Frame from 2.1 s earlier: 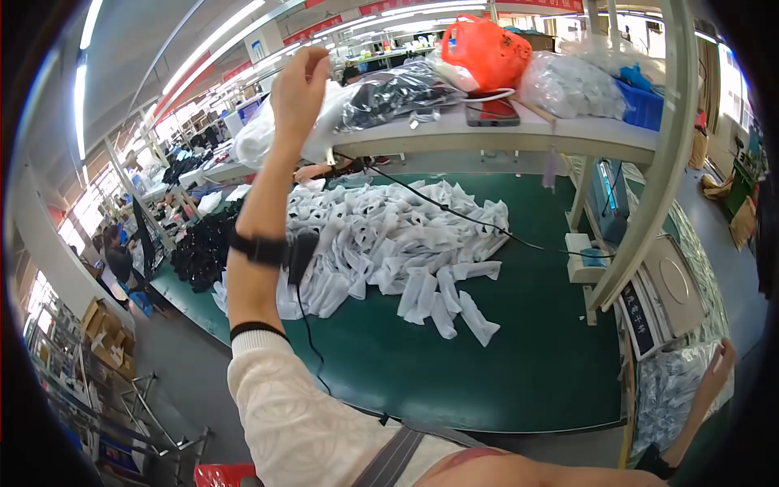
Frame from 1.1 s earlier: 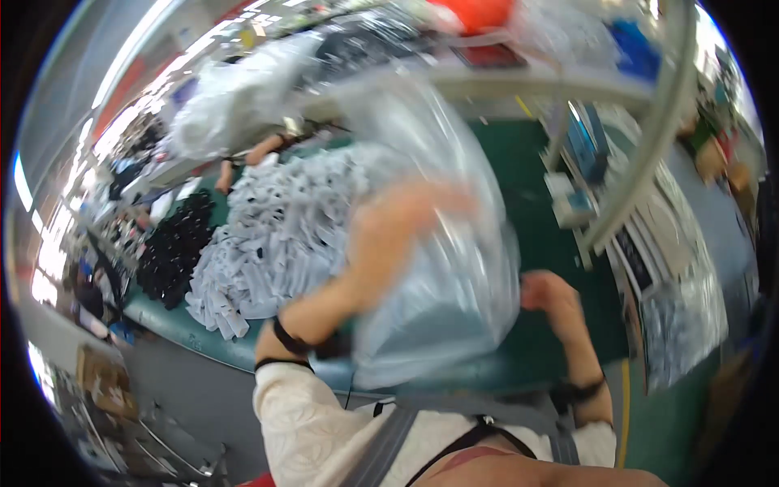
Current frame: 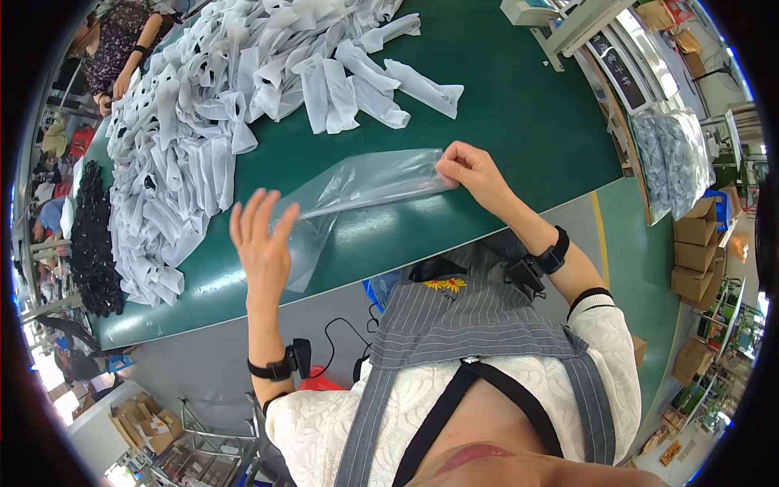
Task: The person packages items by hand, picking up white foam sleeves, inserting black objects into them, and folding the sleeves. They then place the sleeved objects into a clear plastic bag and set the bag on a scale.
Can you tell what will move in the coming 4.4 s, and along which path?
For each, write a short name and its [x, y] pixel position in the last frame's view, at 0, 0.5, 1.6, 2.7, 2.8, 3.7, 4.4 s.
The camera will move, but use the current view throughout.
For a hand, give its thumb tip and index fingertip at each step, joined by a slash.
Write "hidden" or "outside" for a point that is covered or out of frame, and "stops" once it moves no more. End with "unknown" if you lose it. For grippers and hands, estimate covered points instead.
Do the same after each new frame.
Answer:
clear plastic bag: [353, 195] [307, 190] [332, 188] [262, 197] stops
bundle of white foam sleeves: [315, 95] [315, 95] [315, 95] [392, 169] [404, 174] [429, 207] [450, 207]
white foam sleeve: [340, 95] [340, 95] [340, 95] [428, 143] [412, 147] [403, 145] [426, 151]
left hand: [283, 218]/[296, 203] [384, 174]/[378, 171] [381, 218]/[339, 202] [367, 244]/[360, 224] [394, 222]/[391, 201] [424, 226]/[419, 213] [434, 211]/[435, 201]
right hand: [439, 167]/[437, 172] [383, 152]/[392, 165] [308, 196]/[296, 180] [414, 173]/[391, 156] [439, 179]/[422, 157] [370, 138]/[369, 121] [457, 169]/[450, 150]

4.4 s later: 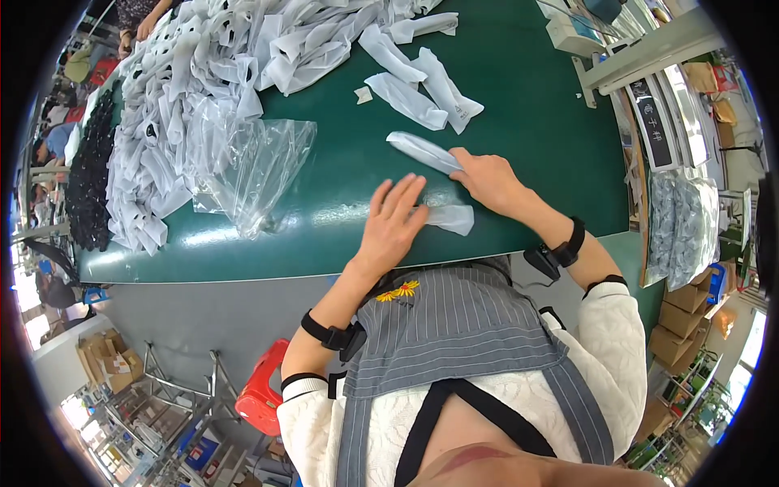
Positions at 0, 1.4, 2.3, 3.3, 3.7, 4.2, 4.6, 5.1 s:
clear plastic bag: [252, 170] [252, 170] [252, 170] [252, 170] [282, 204] [304, 198] [293, 211] [280, 190]
bundle of white foam sleeves: [436, 218] [427, 204] [444, 205] [395, 206] [331, 199] [284, 178] [279, 178] [260, 154]
white foam sleeve: [391, 54] [368, 59] hidden hidden hidden hidden hidden hidden
white foam sleeve: [447, 90] [447, 90] [419, 137] hidden hidden hidden hidden hidden
left hand: [420, 216]/[423, 207] [421, 231]/[418, 198] [442, 225]/[434, 183] [301, 198]/[270, 169] [359, 217]/[364, 193] [354, 239]/[326, 222] [300, 268]/[300, 253] [309, 262]/[272, 250]
right hand: [454, 178]/[452, 156] [393, 66]/[402, 69] [452, 119]/[460, 123] [440, 217]/[410, 176] [382, 217]/[351, 171] [309, 207]/[292, 161] [303, 189]/[287, 145] [354, 152]/[340, 132]

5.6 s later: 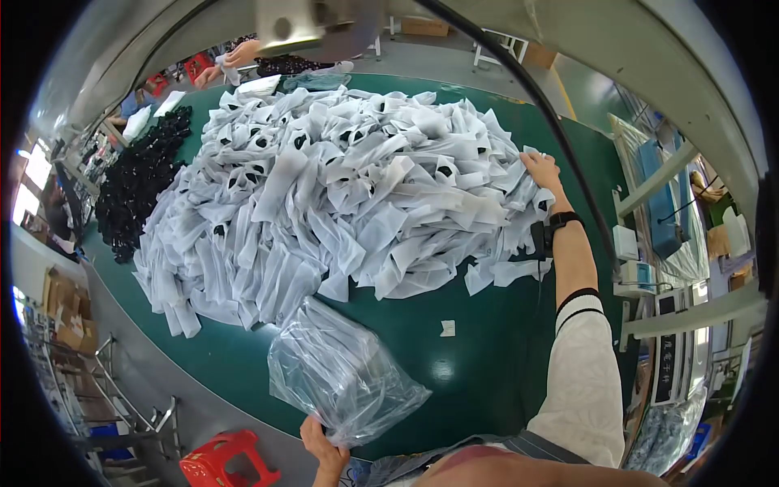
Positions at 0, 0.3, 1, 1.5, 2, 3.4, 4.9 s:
bundle of white foam sleeves: hidden hidden [559, 295] [559, 295] [583, 379] [492, 404] [473, 408]
white foam sleeve: hidden hidden [532, 338] [528, 384] [537, 414] hidden hidden
white foam sleeve: hidden hidden [513, 343] [513, 343] [513, 343] [506, 323] hidden
white foam sleeve: hidden hidden [471, 340] [471, 340] [471, 340] [471, 340] [478, 385]
right hand: [523, 158]/[530, 152] [518, 192]/[521, 175] [547, 332]/[551, 315] [559, 381]/[568, 367] [591, 382]/[594, 374] [502, 344]/[502, 345] [505, 386]/[499, 388]

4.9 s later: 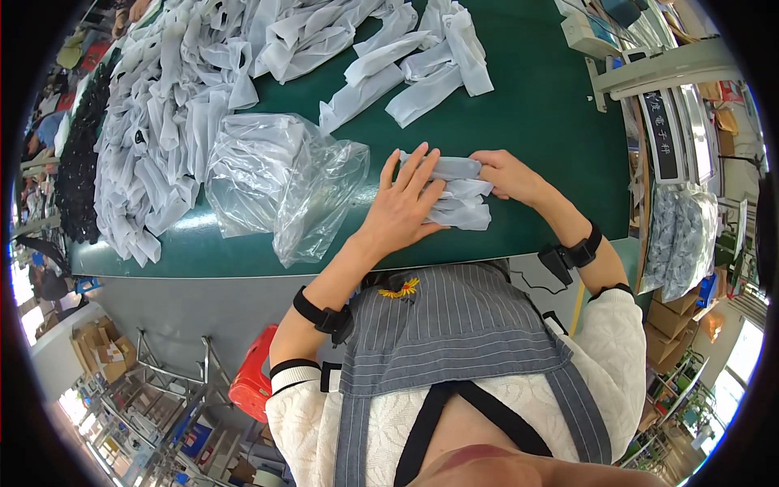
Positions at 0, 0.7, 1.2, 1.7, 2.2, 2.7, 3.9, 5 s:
bundle of white foam sleeves: [448, 198] [450, 202] [439, 208] [435, 211] [425, 205] [407, 200] [420, 208] [243, 211]
white foam sleeve: [425, 94] [418, 91] [432, 174] hidden hidden hidden hidden hidden
left hand: [441, 223]/[440, 183] [441, 229]/[437, 184] [433, 238]/[431, 188] [428, 238]/[417, 183] [348, 224]/[326, 190] [413, 251]/[399, 203] [422, 234]/[400, 191] [305, 228]/[302, 215]
right hand: [477, 166]/[471, 170] [412, 97]/[403, 83] [471, 165]/[461, 159] [443, 239]/[423, 176] [444, 230]/[419, 180] [443, 227]/[411, 176] [439, 235]/[405, 185] [270, 244]/[249, 207]

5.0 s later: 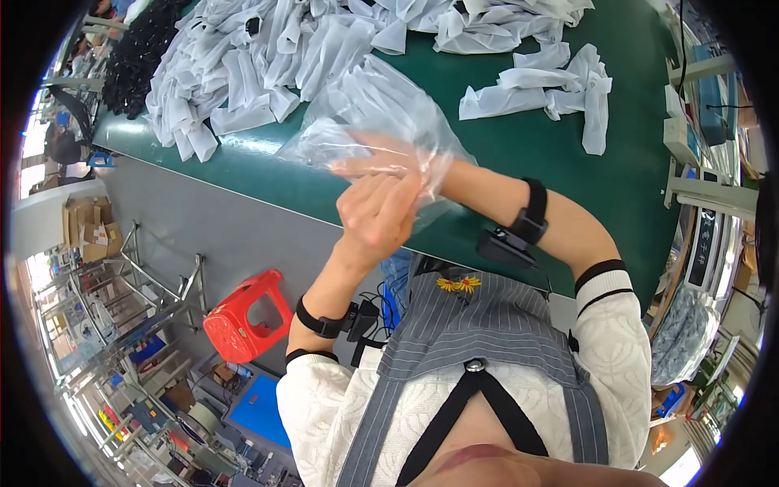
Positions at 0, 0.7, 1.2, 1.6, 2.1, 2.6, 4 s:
clear plastic bag: [375, 136] [391, 150] stops
left hand: [407, 190]/[417, 176] [383, 239]/[385, 219] [549, 387]/[558, 379] [518, 308]/[527, 311] [499, 200]/[505, 192] [506, 213]/[510, 203] [548, 213]/[556, 172]
right hand: [346, 190]/[332, 146] [471, 172]/[459, 155] [521, 86]/[520, 76] [542, 132]/[548, 119] [516, 133]/[532, 127] [507, 108]/[518, 103] [582, 164]/[583, 155]

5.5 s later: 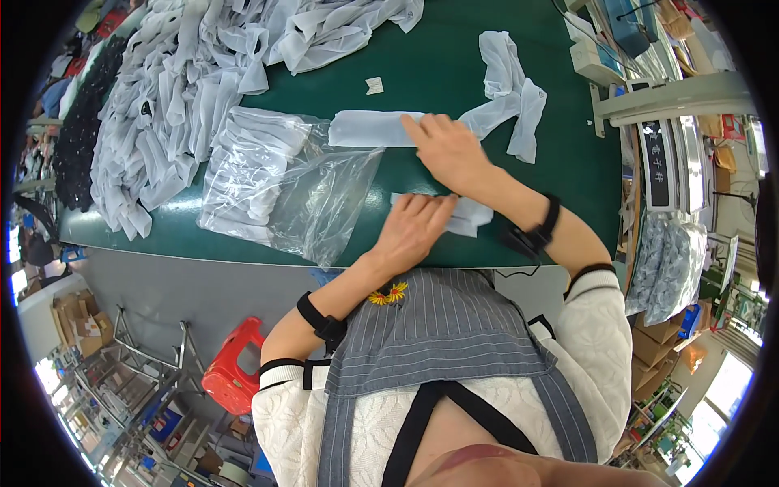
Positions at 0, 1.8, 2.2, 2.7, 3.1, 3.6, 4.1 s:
clear plastic bag: [286, 183] [286, 183] [286, 183] [286, 183] [288, 182] [266, 190] [269, 183]
bundle of white foam sleeves: [450, 214] [463, 207] [460, 205] [446, 203] [416, 198] [296, 190] [282, 179]
white foam sleeve: [527, 121] [518, 117] [458, 174] hidden hidden hidden hidden
left hand: [439, 227]/[449, 213] [447, 238]/[459, 202] [447, 235]/[457, 189] [434, 229]/[432, 182] [319, 238]/[305, 218] [325, 252]/[316, 231] [313, 269]/[301, 234]
right hand: [432, 140]/[422, 123] [512, 144]/[524, 136] [492, 177]/[480, 165] [461, 227]/[439, 184] [440, 225]/[418, 178] [327, 208]/[300, 156] [284, 192]/[264, 158]

